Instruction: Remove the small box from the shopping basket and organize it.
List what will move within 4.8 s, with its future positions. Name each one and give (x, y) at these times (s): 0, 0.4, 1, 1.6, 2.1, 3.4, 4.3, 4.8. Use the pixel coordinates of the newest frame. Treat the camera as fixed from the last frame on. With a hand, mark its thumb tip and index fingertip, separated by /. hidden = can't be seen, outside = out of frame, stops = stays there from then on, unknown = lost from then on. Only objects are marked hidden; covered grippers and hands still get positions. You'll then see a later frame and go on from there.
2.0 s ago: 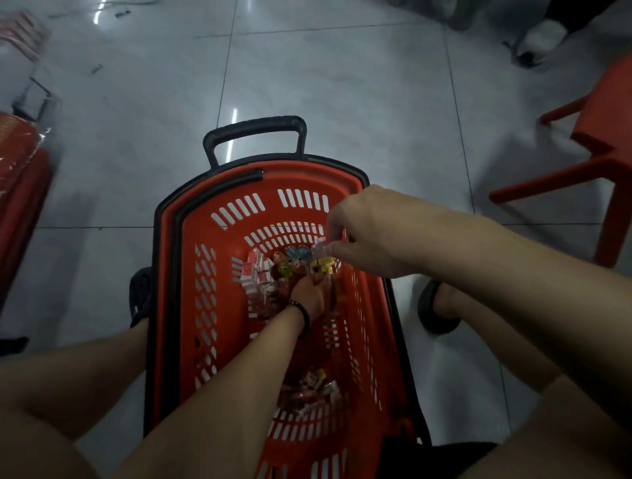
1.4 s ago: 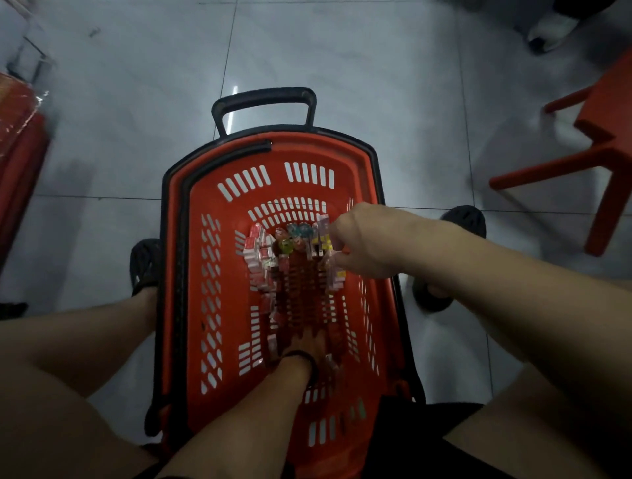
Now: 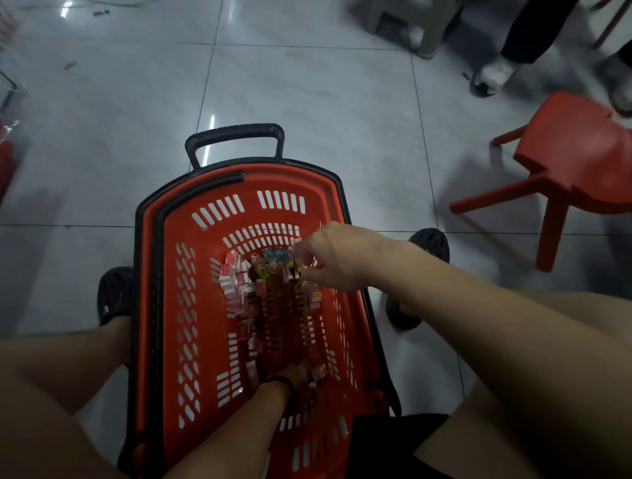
small white box with yellow end: hidden hidden hidden hidden (255, 322) (73, 256) (156, 261) (227, 237)
small pink box: hidden hidden hidden hidden (278, 274) (240, 330) hidden hidden
left hand: (317, 380)/(313, 356) (306, 387)/(299, 381) (310, 395)/(304, 387) (321, 383)/(315, 376) (263, 267)/(274, 287) (156, 239)/(168, 238) (220, 265)/(213, 178) (254, 211)/(262, 211)
right hand: (300, 269)/(313, 267) (299, 270)/(311, 267) (296, 270)/(310, 265) (298, 269)/(309, 264) (271, 251)/(282, 250) (237, 332)/(244, 337) (199, 284)/(207, 213) (239, 252)/(251, 202)

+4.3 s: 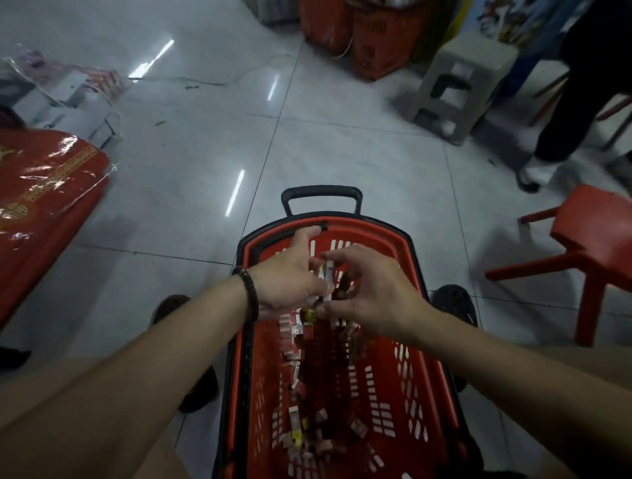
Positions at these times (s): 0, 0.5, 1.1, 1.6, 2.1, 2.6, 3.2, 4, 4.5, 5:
small white box with yellow end: (327, 279) (364, 268) (364, 322) (369, 332) stops
small white and yellow boxes: hidden hidden hidden hidden hidden hidden hidden (341, 374) (340, 374) (320, 344)
small pink boxes: hidden hidden hidden hidden hidden hidden hidden (366, 372) (361, 354) (346, 340)
left hand: (330, 295)/(327, 223) (366, 253)/(360, 254) (372, 325)/(369, 324) (359, 321)/(357, 326) (336, 439)/(329, 395) (333, 440)/(332, 417) (350, 446)/(339, 428) (334, 323)/(374, 346) (359, 375)/(364, 343) (336, 351)/(329, 314)
right hand: (316, 308)/(322, 250) (356, 284)/(361, 245) (389, 266)/(386, 249) (382, 296)/(381, 285) (380, 294)/(391, 297) (374, 289)/(384, 292) (373, 290)/(386, 292) (347, 335)/(358, 332) (344, 326)/(355, 336) (341, 333)/(343, 333)

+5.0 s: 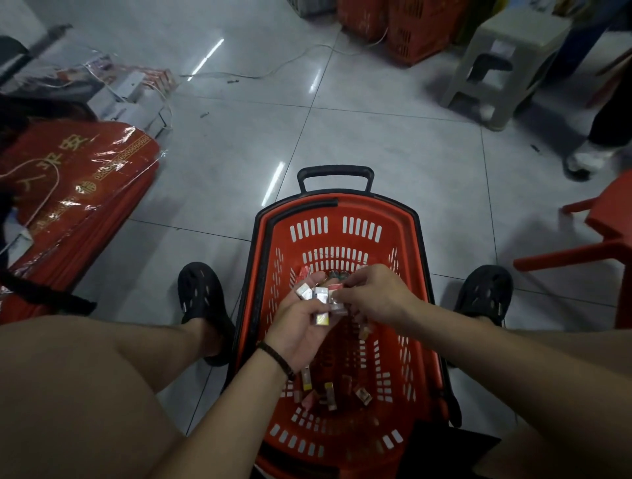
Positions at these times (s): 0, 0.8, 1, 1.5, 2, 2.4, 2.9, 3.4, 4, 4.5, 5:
small white and yellow boxes: (320, 304) (302, 245) (305, 249) (322, 272) (357, 356) (365, 354) stops
small pink boxes: (337, 296) (302, 332) stops
left hand: (331, 308)/(329, 278) (294, 248)/(301, 245) (297, 247)/(303, 238) (317, 277)/(317, 267) (360, 342)/(353, 358) (366, 345)/(360, 348) (360, 355)/(355, 355) (363, 397)/(372, 376) (339, 385)/(333, 375) (337, 396)/(326, 378) (337, 404)/(334, 385)
right hand: (336, 293)/(338, 293) (300, 330)/(303, 336) (290, 328)/(297, 327) (341, 284)/(352, 295) (368, 251)/(375, 258) (378, 261)/(379, 262) (374, 262)/(380, 263) (373, 264)/(382, 266) (371, 264)/(379, 265) (370, 266)/(379, 264) (371, 259)/(379, 258)

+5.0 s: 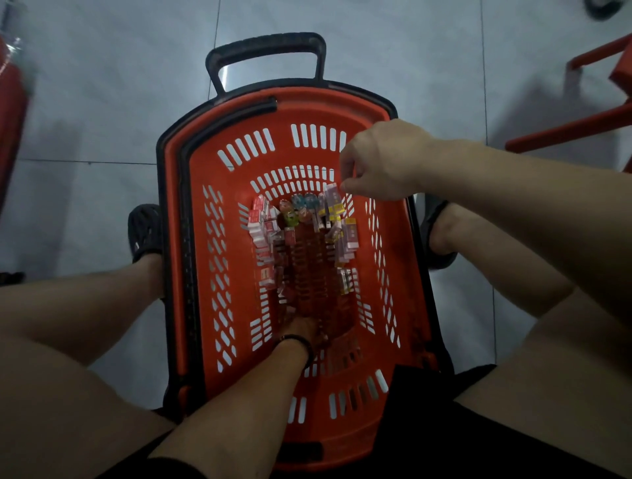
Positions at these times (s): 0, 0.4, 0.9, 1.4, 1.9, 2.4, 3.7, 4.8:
small red and white boxes: hidden hidden (320, 243) (303, 206) (267, 226) (270, 217) (281, 255) (282, 249)
left hand: (319, 332)/(314, 312) (320, 327)/(325, 313) (317, 253)/(308, 259) (263, 241)/(272, 237) (204, 204)/(205, 188) (206, 197)/(195, 168) (149, 197)/(136, 189) (196, 235)/(200, 221)
right hand: (333, 182)/(345, 177) (335, 181)/(346, 177) (302, 226)/(312, 217) (273, 207)/(273, 204) (237, 235)/(252, 234) (213, 221)/(240, 222) (250, 260)/(263, 265) (207, 214)/(202, 228)

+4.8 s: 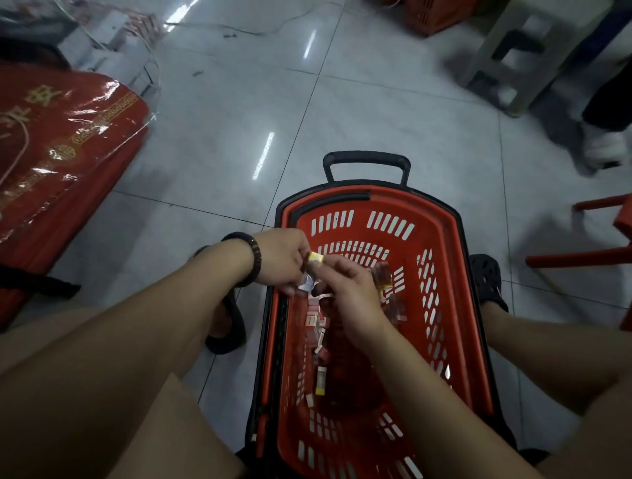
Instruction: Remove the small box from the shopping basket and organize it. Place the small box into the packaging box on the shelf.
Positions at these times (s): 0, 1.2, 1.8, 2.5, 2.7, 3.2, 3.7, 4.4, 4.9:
small gray box with yellow end: hidden hidden hidden hidden hidden hidden (374, 278) (303, 141) hidden
small gray box with yellow end: hidden hidden hidden hidden hidden (330, 281) (342, 275) (261, 160) hidden
left hand: (306, 278)/(309, 268) (302, 247)/(279, 222) (306, 244)/(282, 221) (305, 241)/(281, 221) (307, 243)/(284, 223) (306, 223)/(275, 204) (370, 269)/(375, 274) (277, 143)/(303, 151) unknown
right hand: (318, 264)/(310, 274) (319, 335)/(323, 340) (313, 332)/(316, 340) (342, 311)/(372, 313) (352, 317)/(371, 313) (322, 279)/(331, 291) (354, 292)/(343, 284) (301, 136)/(299, 134) unknown

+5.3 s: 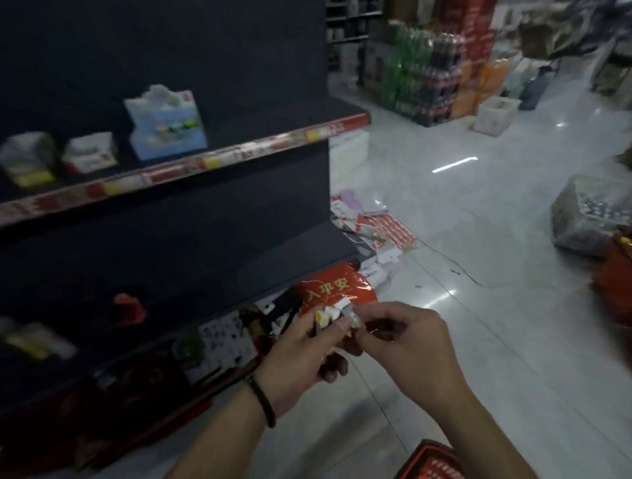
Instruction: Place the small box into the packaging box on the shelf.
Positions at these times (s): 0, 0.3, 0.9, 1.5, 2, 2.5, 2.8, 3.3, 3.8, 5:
small gray box with yellow end: (350, 314) (205, 267) outside outside (13, 156) hidden hidden hidden hidden hidden
small gray box with yellow end: (332, 314) (170, 266) outside outside outside outside outside outside outside (22, 157)
small gray box with yellow end: (322, 319) (159, 274) outside outside outside outside outside outside outside outside
left hand: (345, 317)/(353, 324) (188, 264)/(206, 279) outside outside outside outside outside outside outside outside
right hand: (358, 335)/(353, 315) (223, 286)/(205, 269) outside (2, 123)/outside (24, 152)/(22, 156) (24, 146)/(13, 156) outside outside outside (29, 152)/(17, 155)

